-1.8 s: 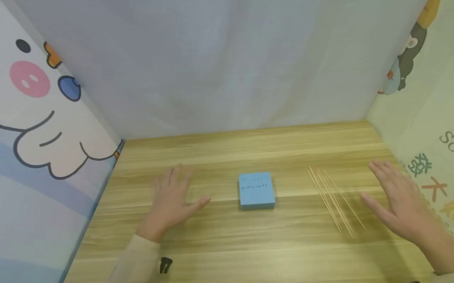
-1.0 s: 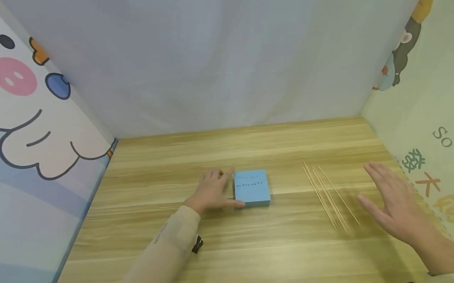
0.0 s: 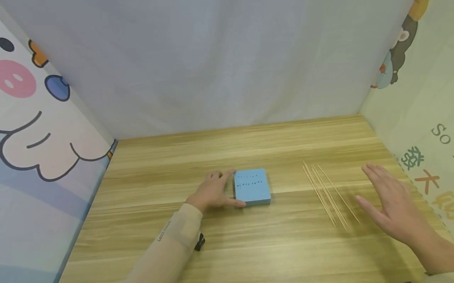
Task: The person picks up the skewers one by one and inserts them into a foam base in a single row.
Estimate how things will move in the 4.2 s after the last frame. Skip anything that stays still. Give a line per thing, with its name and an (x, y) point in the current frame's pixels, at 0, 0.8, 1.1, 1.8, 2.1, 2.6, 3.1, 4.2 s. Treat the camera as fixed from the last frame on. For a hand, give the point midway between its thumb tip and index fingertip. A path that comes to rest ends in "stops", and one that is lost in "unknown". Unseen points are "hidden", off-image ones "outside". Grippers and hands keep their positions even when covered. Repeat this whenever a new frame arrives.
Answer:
thin bamboo skewer: (339, 194) (339, 194) (341, 194) (339, 183) (338, 179) (292, 143) (241, 163) (238, 167)
right hand: (348, 179) (325, 173) (325, 181) (328, 181) (328, 177) (286, 146) (240, 159) (236, 166)

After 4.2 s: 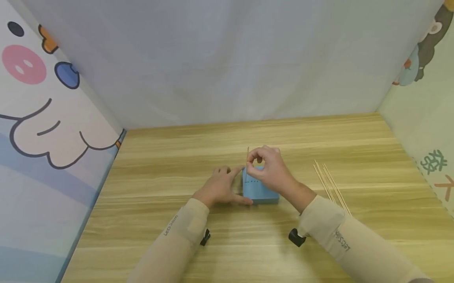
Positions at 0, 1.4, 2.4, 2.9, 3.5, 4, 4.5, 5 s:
thin bamboo skewer: (340, 193) (340, 193) (344, 189) (349, 181) (324, 138) (289, 141) (255, 152) (252, 158)
right hand: (244, 163) (328, 172) (331, 186) (337, 178) (319, 140) (283, 142) (252, 155) (249, 158)

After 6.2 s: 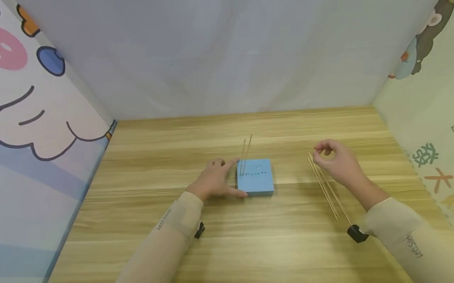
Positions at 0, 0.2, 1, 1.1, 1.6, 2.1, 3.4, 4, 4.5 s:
thin bamboo skewer: hidden hidden (331, 187) (331, 187) (337, 187) (337, 181) (299, 134) (255, 150) (251, 152)
right hand: (305, 152) (318, 158) (316, 171) (317, 171) (320, 171) (324, 175) (294, 131) (253, 146) (249, 149)

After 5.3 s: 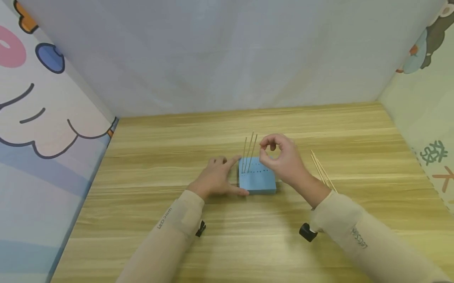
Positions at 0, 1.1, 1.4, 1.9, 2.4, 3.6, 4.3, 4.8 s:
thin bamboo skewer: hidden (338, 193) (344, 187) (347, 186) (328, 144) (260, 149) (258, 149) (255, 153)
right hand: (257, 150) (321, 174) (326, 179) (330, 178) (321, 144) (257, 147) (257, 147) (254, 153)

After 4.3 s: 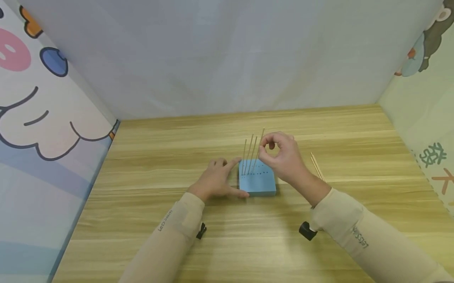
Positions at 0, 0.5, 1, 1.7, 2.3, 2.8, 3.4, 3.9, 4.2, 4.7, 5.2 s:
thin bamboo skewer: hidden hidden hidden (328, 186) (330, 186) (335, 183) (341, 181) (316, 144) (287, 141) (264, 149) (261, 153)
right hand: (257, 149) (254, 155) (266, 153) (314, 166) (317, 172) (319, 175) (328, 176) (309, 143) (283, 141) (261, 149) (258, 152)

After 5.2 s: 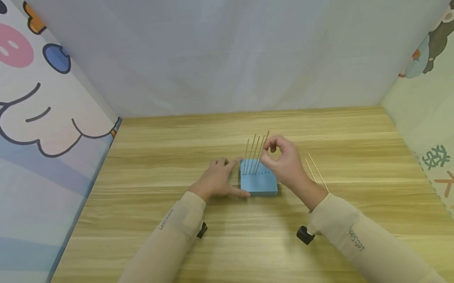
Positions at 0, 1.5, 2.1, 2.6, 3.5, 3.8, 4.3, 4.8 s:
thin bamboo skewer: (321, 178) (321, 178) (324, 183) (331, 177) (306, 145) (289, 140) (267, 150) (263, 153)
right hand: (260, 152) (311, 165) (318, 178) (321, 176) (303, 146) (284, 144) (266, 152) (264, 156)

